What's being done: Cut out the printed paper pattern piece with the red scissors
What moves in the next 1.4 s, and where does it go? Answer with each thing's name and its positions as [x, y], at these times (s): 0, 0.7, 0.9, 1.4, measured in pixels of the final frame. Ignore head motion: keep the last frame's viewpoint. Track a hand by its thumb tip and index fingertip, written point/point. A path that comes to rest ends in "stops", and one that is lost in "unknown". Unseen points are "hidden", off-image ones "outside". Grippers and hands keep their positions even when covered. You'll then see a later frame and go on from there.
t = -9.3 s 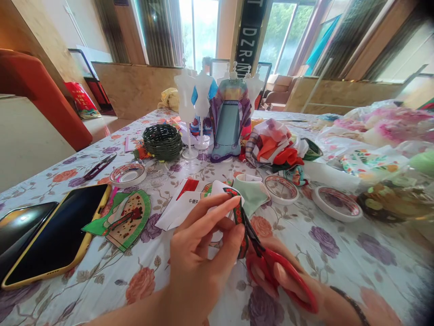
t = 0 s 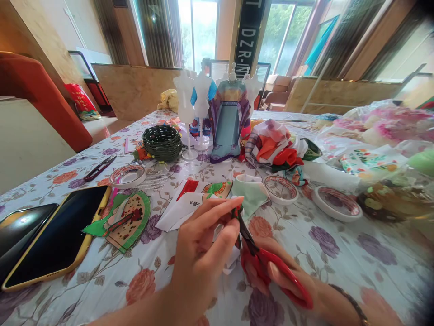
printed paper pattern piece with red and green edge: [233, 237] [228, 228] [228, 226] [233, 227]
left hand: [236, 219]/[255, 205] [228, 208]/[236, 197] [228, 210]/[234, 196] [233, 218]/[244, 203]
right hand: [257, 262]/[249, 286] [261, 268]/[260, 285] [262, 268]/[260, 284] [267, 271]/[263, 289]

